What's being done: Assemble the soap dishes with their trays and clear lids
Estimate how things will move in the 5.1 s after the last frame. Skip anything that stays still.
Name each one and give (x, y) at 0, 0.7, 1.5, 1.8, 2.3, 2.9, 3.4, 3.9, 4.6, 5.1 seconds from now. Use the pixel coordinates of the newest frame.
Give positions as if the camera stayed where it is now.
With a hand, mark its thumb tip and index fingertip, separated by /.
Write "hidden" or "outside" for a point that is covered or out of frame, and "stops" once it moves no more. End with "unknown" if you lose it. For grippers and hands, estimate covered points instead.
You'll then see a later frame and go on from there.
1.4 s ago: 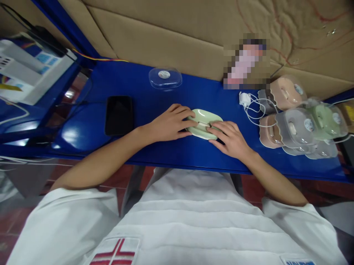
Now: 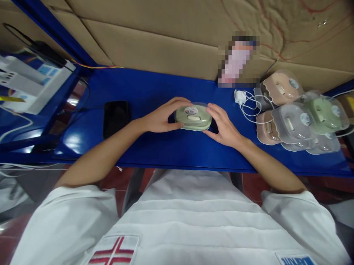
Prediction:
green soap dish: (193, 119) (194, 122) (171, 103) (170, 102) (170, 101) (173, 98) (178, 99) (177, 97) (172, 80) (172, 80)
clear lid with sticker: (193, 113) (194, 114) (170, 96) (168, 94) (162, 86) (146, 79) stops
grey soap dish: (294, 125) (294, 125) (292, 122) (292, 117) (208, 112) (205, 110) (208, 107) (225, 107) stops
clear lid with sticker: (298, 120) (298, 120) (298, 118) (299, 111) (211, 105) (219, 91) stops
peach soap dish: (267, 128) (267, 128) (267, 128) (267, 128) (267, 128) (267, 128) (267, 128) (271, 128) (244, 141) (193, 112)
clear lid with sticker: hidden hidden hidden hidden (274, 126) (274, 126) (274, 126) (276, 124) (247, 137) (197, 104)
left hand: (187, 128)/(194, 108) (190, 131)/(198, 110) (172, 114)/(169, 93) (172, 108)/(167, 90) (167, 96)/(162, 83) (179, 112)/(176, 104) (176, 107)/(180, 103) (176, 104)/(181, 100) (200, 144)/(213, 123) (184, 109)/(191, 99)
right hand: (203, 133)/(206, 107) (204, 132)/(201, 114) (286, 125)/(326, 106) (287, 128)/(308, 113) (211, 118)/(214, 103) (204, 129)/(204, 116) (212, 117)/(206, 115) (272, 132)/(292, 121) (242, 162)/(262, 144) (202, 130)/(206, 101)

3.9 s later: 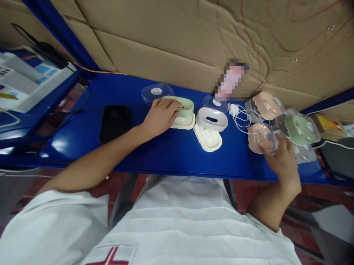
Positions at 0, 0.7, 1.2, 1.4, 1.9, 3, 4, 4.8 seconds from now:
green soap dish: (180, 106) (182, 93) stops
peach soap dish: (261, 138) (239, 149) (199, 121) (198, 117) (185, 114) (192, 112) stops
clear lid with sticker: (264, 135) (242, 145) (199, 114) (197, 107) (186, 87) (186, 87) hidden hidden
cream drip tray: hidden hidden hidden hidden hidden (188, 117) (187, 125) (187, 125)
peach soap dish: (268, 105) (268, 105) (268, 105) (268, 105) (268, 105) hidden (175, 89) (175, 80)
clear lid with sticker: (272, 102) (272, 102) (272, 102) (272, 102) (272, 102) hidden (192, 87) hidden
left hand: (177, 112)/(181, 108) (199, 151)/(211, 131) (186, 117)/(192, 109) (185, 112)/(186, 102) (172, 99)/(175, 89) (188, 126)/(193, 110) (166, 92)/(159, 76) (168, 98)/(157, 79)
right hand: (261, 142)/(276, 133) (237, 168)/(254, 152) (200, 138)/(205, 111) (205, 130)/(209, 110) (182, 128)/(176, 116) unknown

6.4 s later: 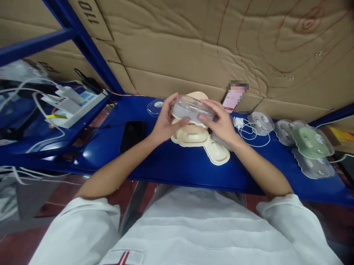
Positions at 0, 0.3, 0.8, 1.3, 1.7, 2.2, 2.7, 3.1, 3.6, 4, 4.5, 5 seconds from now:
peach soap dish: (197, 96) (197, 96) (197, 96) (197, 103) (217, 102) (211, 107) stops
grey soap dish: (192, 112) (182, 101) (176, 97) (175, 98) (178, 101) (171, 103) stops
clear lid with sticker: (194, 107) (195, 86) (204, 109) hidden hidden hidden hidden hidden hidden hidden hidden hidden
cream drip tray: hidden (182, 114) (179, 108) (180, 103) (185, 115) (186, 118) stops
grey soap dish: (261, 123) (261, 123) (261, 123) (261, 123) (261, 123) (261, 123) (261, 123) (264, 123) (267, 110) (180, 98) (173, 98) (178, 101)
clear lid with sticker: (263, 120) (263, 120) (263, 120) (263, 120) (263, 120) (263, 120) (263, 120) (266, 120) (272, 108) (184, 92) (195, 95) hidden
left hand: (188, 123)/(179, 94) (174, 113)/(167, 89) (173, 110)/(169, 104) (175, 109)/(171, 107) (177, 110)/(174, 105) (169, 114)/(175, 107) (170, 110)/(177, 112) (169, 110)/(176, 112) (181, 116)/(181, 109) (178, 112)/(165, 79) (169, 102)/(160, 84) (174, 112)/(166, 89)
right hand: (197, 116)/(195, 101) (201, 84)/(199, 84) (213, 120)/(211, 111) (197, 113)/(195, 93) (195, 115)/(185, 104) (228, 102)/(222, 95) (260, 126)/(266, 123) (253, 126)/(268, 120) (264, 116)/(279, 106) (179, 115)/(177, 83) (192, 96)/(195, 92) (182, 104)/(176, 105)

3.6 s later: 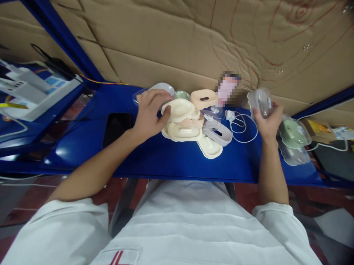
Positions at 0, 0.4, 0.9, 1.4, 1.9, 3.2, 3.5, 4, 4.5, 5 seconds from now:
grey soap dish: (260, 103) (173, 86) (165, 88) (172, 91) (181, 89) (211, 118) stops
clear lid with sticker: (264, 102) (177, 79) (189, 85) hidden hidden (204, 96) (204, 96) (204, 96) hidden hidden
cream drip tray: hidden hidden hidden (164, 101) (173, 103) (176, 101) (176, 101) (169, 99) stops
green soap dish: (294, 133) (294, 133) (294, 133) (294, 133) (294, 133) (294, 133) (296, 129) (267, 97) (157, 92) (155, 85)
clear lid with sticker: (298, 130) (298, 130) (298, 130) (298, 130) (298, 130) hidden (295, 125) (258, 95) (170, 81) (196, 93)
left hand: (173, 108)/(174, 100) (170, 103)/(155, 64) (160, 92)/(148, 72) (166, 104)/(156, 78) (168, 109)/(162, 83) (174, 111)/(176, 98) (173, 109)/(176, 98) (181, 125)/(167, 82) (163, 103)/(167, 86) (152, 88)/(148, 75)
right hand: (255, 110)/(269, 100) (171, 106)/(169, 69) (185, 87)/(187, 83) (175, 94)/(168, 96) (185, 85)/(178, 88) (283, 109)/(304, 108) (281, 115)/(297, 118) (243, 113)/(266, 81) (156, 99)/(158, 65) (188, 101)/(194, 82)

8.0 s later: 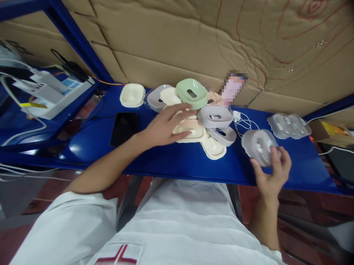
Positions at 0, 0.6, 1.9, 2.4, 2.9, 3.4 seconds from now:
grey soap dish: (259, 147) (173, 90) (207, 72) (203, 92) stops
clear lid with sticker: (263, 144) (204, 57) (169, 79) stops
cream drip tray: hidden hidden (143, 87) (145, 89) (147, 89) (146, 96)
grey soap dish: (281, 125) (281, 125) (281, 125) (277, 125) (275, 125) (192, 107)
clear lid with sticker: (284, 122) (284, 122) (284, 122) (280, 122) (278, 121) (196, 98)
left hand: (191, 138)/(195, 112) (173, 110)/(151, 65) (144, 88)/(136, 88) (148, 93)/(136, 85) (159, 91)/(149, 80) (174, 135)/(171, 76)
right hand: (253, 162)/(274, 144) (205, 66)/(198, 51) (208, 75)/(206, 78) (253, 85)/(246, 86) (265, 123)/(281, 119) (193, 135)/(187, 96)

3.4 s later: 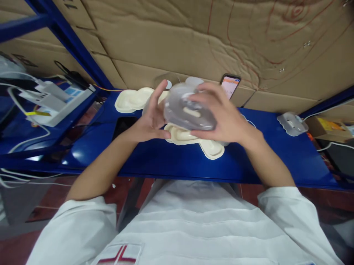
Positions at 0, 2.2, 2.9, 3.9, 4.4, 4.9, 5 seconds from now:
grey soap dish: (188, 109) (169, 89) (175, 155) stops
clear lid with sticker: (190, 100) hidden (187, 79) stops
cream drip tray: hidden hidden (133, 93) (142, 93) (145, 93) (148, 99) (148, 100)
right hand: (190, 135)/(182, 99) (169, 99)/(170, 94) (178, 173)/(182, 167) (276, 128)/(288, 121) (282, 130)/(298, 122) (281, 129)/(295, 122) (280, 129)/(294, 122)

